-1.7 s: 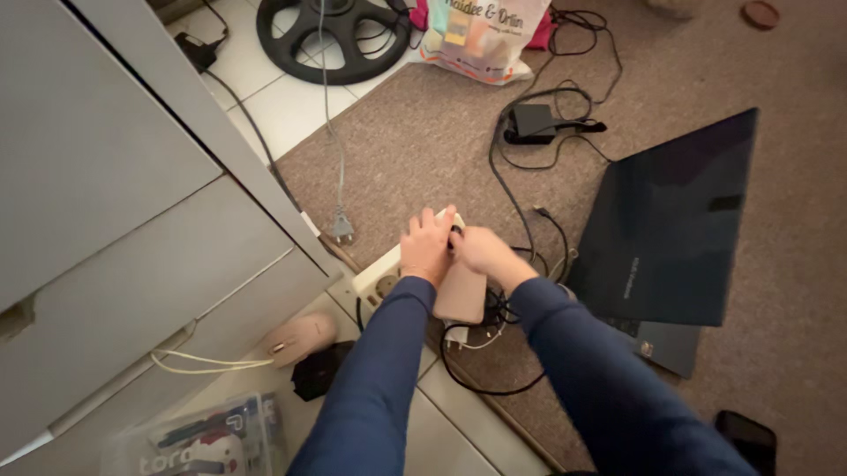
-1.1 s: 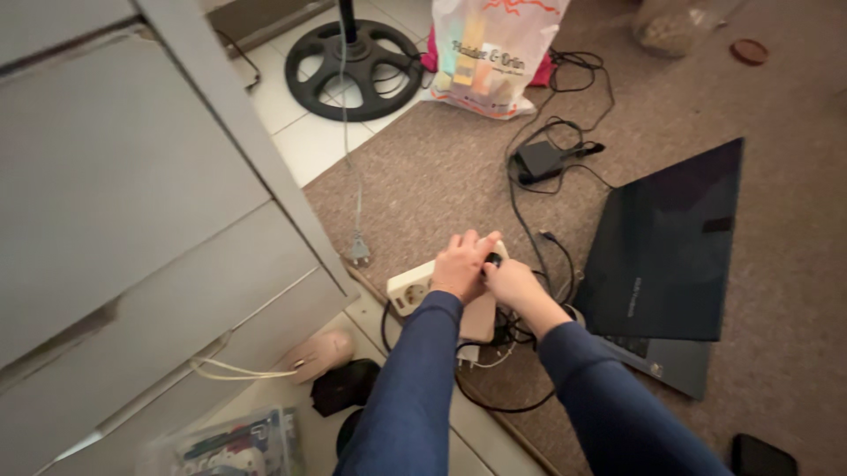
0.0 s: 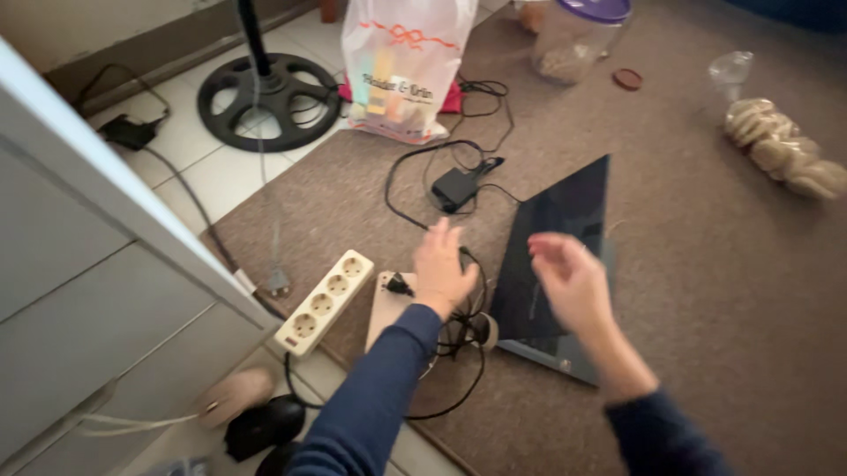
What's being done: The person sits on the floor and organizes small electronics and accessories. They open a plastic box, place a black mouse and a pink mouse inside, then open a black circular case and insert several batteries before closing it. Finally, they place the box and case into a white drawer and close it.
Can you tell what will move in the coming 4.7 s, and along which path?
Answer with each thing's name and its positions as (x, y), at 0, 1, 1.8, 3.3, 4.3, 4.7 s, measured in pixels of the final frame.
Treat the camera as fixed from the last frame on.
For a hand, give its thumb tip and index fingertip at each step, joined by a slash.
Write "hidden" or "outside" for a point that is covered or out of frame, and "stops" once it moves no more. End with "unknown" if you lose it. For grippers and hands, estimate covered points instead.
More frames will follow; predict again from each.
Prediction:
left hand: (471, 269)/(457, 230) (565, 236)/(541, 219) (561, 233)/(536, 218) outside outside outside
right hand: (535, 260)/(534, 243) (541, 207)/(557, 207) (515, 187)/(522, 189) outside outside outside

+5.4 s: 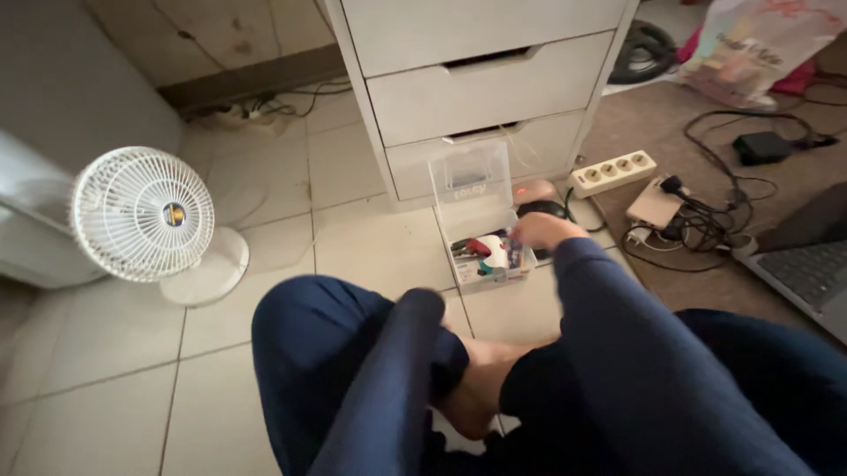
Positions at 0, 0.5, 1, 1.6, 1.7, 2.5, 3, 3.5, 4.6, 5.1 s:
black mouse: (540, 209) (540, 209) (540, 209) (529, 207) (529, 207) (452, 229) (450, 236) (451, 245) (443, 247) (443, 239)
black circular case: (542, 225) (542, 225) (535, 229) (549, 248) stops
black battery cover: hidden hidden hidden hidden hidden hidden hidden (461, 250) (503, 246) hidden
left hand: (432, 322)/(419, 321) (442, 329)/(422, 325) (466, 288)/(468, 265) (457, 287)/(452, 288) (459, 286)/(454, 285) (412, 207)/(467, 203) (438, 233)/(462, 228) (449, 241)/(459, 229) (409, 230)/(453, 220) (411, 233)/(457, 222)
right hand: (524, 243)/(513, 243) (550, 238)/(563, 223) (528, 254)/(543, 219) (543, 222)/(544, 196) (545, 219)/(539, 192) (489, 227)/(470, 221) (448, 248)/(462, 214) (452, 260)/(470, 232) (514, 247)/(503, 239) (520, 238)/(519, 266)

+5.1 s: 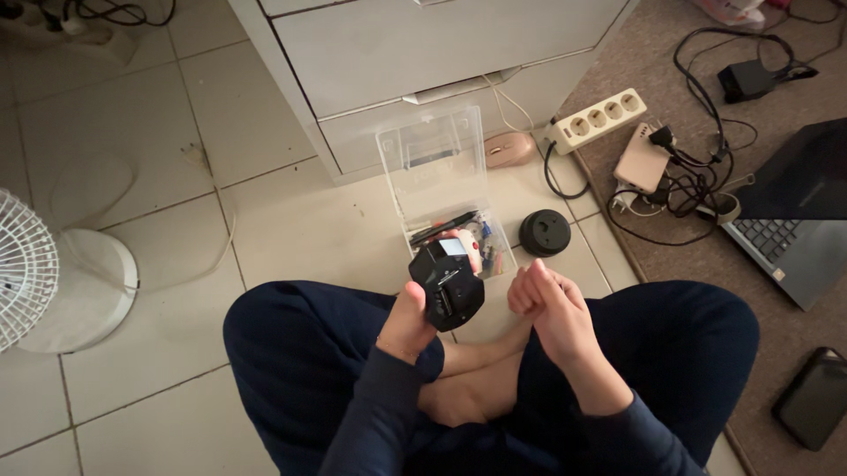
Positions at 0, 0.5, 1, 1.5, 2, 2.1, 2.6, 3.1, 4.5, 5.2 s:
black mouse: (446, 283) (451, 272) (429, 281) (417, 293) (398, 291) (396, 291) (399, 293) (402, 294) (435, 287) (421, 277)
dark AA battery: (443, 299) (438, 299) (433, 298) (429, 298) (433, 246) (426, 252) (415, 251) stops
blue AA battery: (486, 231) (486, 231) (486, 231) (486, 231) (486, 231) (486, 231) (475, 234) hidden (433, 301) (428, 292)
left hand: (403, 286)/(454, 242) (407, 258)/(448, 228) (400, 272)/(442, 260) (393, 283)/(427, 279) (362, 282)/(393, 270) (360, 285)/(390, 271) (365, 284)/(395, 273) (367, 287)/(400, 274) (401, 264)/(447, 252) (388, 282)/(423, 247)
right hand: (539, 261)/(541, 299) (445, 321)/(447, 278) (423, 306)/(434, 283) (422, 309)/(434, 284) (428, 248)/(442, 241) (420, 253)/(430, 244) (484, 237)/(478, 226) (481, 240)/(478, 222) (428, 338)/(429, 288) (470, 289)/(469, 269)

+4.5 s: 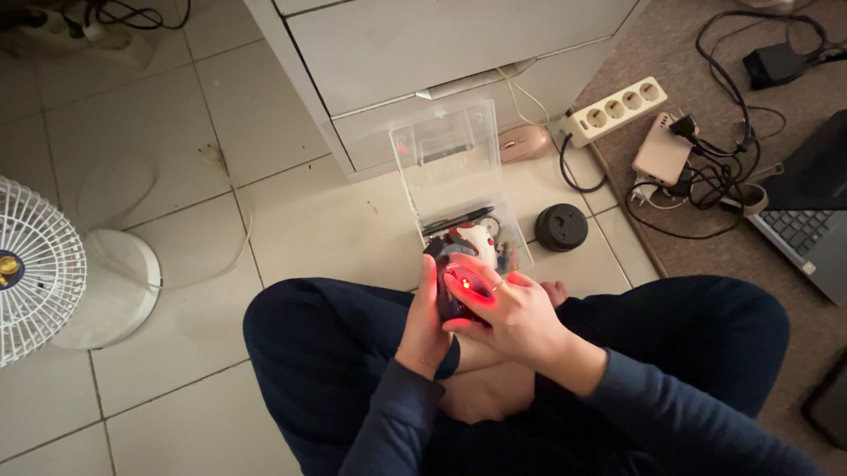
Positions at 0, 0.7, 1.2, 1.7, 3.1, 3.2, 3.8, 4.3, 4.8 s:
black mouse: (457, 280) (442, 271) (446, 268) (443, 269) (483, 240) (517, 221) (529, 176) (525, 182) (525, 182)
black battery cover: hidden (481, 276) (457, 282) (455, 289) hidden hidden hidden hidden hidden
left hand: (422, 257)/(469, 245) (410, 275)/(444, 240) (425, 293)/(431, 234) (417, 292)/(426, 235) (478, 241)/(453, 217) (486, 230)/(486, 205) (441, 231)/(437, 222) (445, 230)/(443, 219) (443, 238)/(442, 226)
right hand: (450, 331)/(452, 281) (493, 282)/(491, 262) (474, 298)/(473, 284) (472, 300)/(472, 281) (482, 279)/(493, 232) (499, 252)/(520, 214) (527, 203)/(544, 172) (514, 188)/(554, 165) (543, 148)/(528, 118)

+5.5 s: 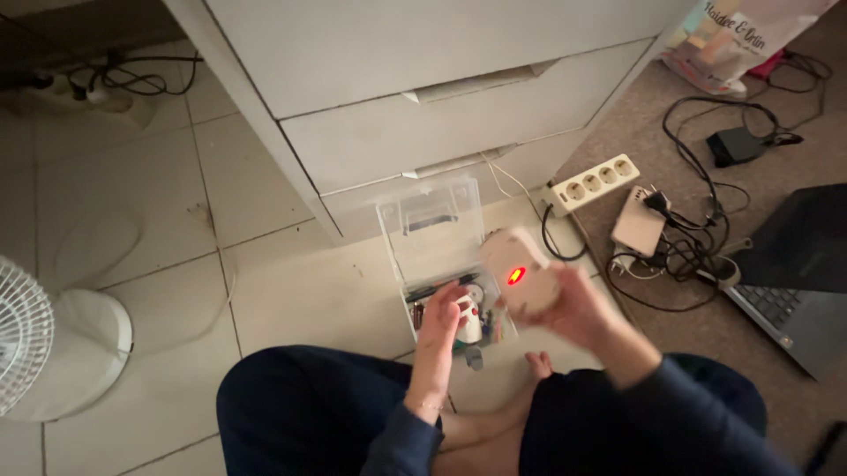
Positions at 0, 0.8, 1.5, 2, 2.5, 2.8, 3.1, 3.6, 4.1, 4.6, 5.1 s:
pink mouse: (519, 272) (423, 339) (434, 353) (408, 372) (387, 366) (393, 366) (395, 366) (397, 365) (398, 364) (400, 362) (417, 356)
pink battery cover: hidden (500, 348) hidden hidden hidden hidden hidden hidden hidden hidden (465, 375)
black and copper battery: hidden (444, 351) (455, 364) (436, 380) (425, 317) stops
blue AA battery: hidden hidden hidden hidden hidden hidden hidden hidden hidden (479, 312) (440, 374)
left hand: (451, 304)/(458, 284) (383, 352)/(403, 299) (404, 374)/(427, 315) (377, 370)/(390, 343) (355, 364)/(371, 338) (363, 361)/(379, 337) (365, 359)/(381, 335) (366, 362)/(385, 337) (368, 358)/(384, 336) (357, 359)/(384, 331) (371, 350)/(409, 318)
right hand: (557, 271)/(523, 272) (506, 357)/(489, 334) (451, 367)/(470, 345) (439, 377)/(445, 360) (472, 282)/(460, 281) (493, 304)/(496, 299) (480, 305)/(482, 303) (483, 307)/(482, 302) (482, 326)/(479, 312) (466, 332)/(474, 295) (435, 385)/(454, 345)

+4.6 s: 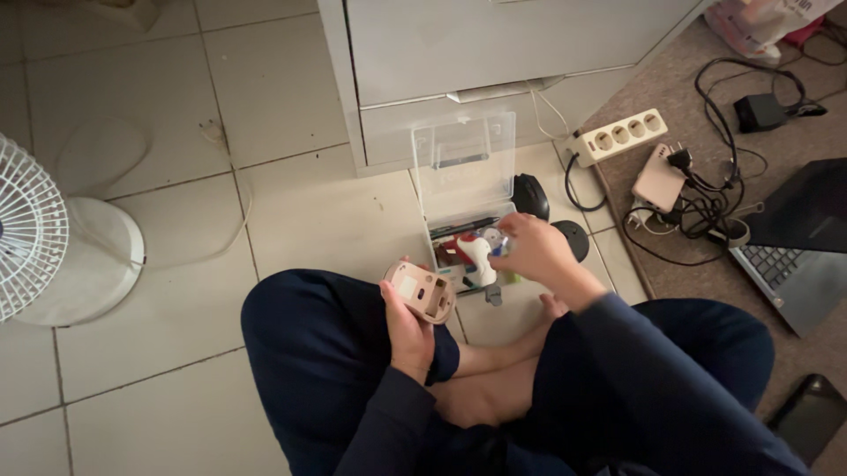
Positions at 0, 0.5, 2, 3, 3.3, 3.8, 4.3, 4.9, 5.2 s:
pink mouse: (421, 291) (450, 280) (475, 282) (473, 276) (491, 289) (579, 182) (556, 186) (580, 194) (580, 194)
black circular case: (568, 241) (568, 241) (568, 241) (568, 241) (568, 241) (568, 241) (568, 241) (576, 241) (551, 289)
pink battery cover: hidden (503, 291) (491, 292) (484, 291) hidden hidden hidden hidden hidden
blue AA battery: (504, 246) (477, 290) (485, 294) hidden hidden hidden hidden hidden hidden
left hand: (381, 283)/(407, 260) (403, 269)/(440, 243) (438, 277)/(452, 248) (436, 261)/(459, 242) (455, 259)/(480, 251) (461, 252)/(458, 241) (471, 270)/(469, 258) (520, 281)/(498, 240) (578, 331)/(548, 247)
right hand: (489, 265)/(499, 230) (472, 301)/(494, 263) (498, 275)/(501, 274) (502, 281)/(483, 268) (516, 279)/(481, 278) (570, 198)/(585, 183) (547, 202)/(569, 178) (574, 247)/(591, 220) (563, 295)/(553, 259)

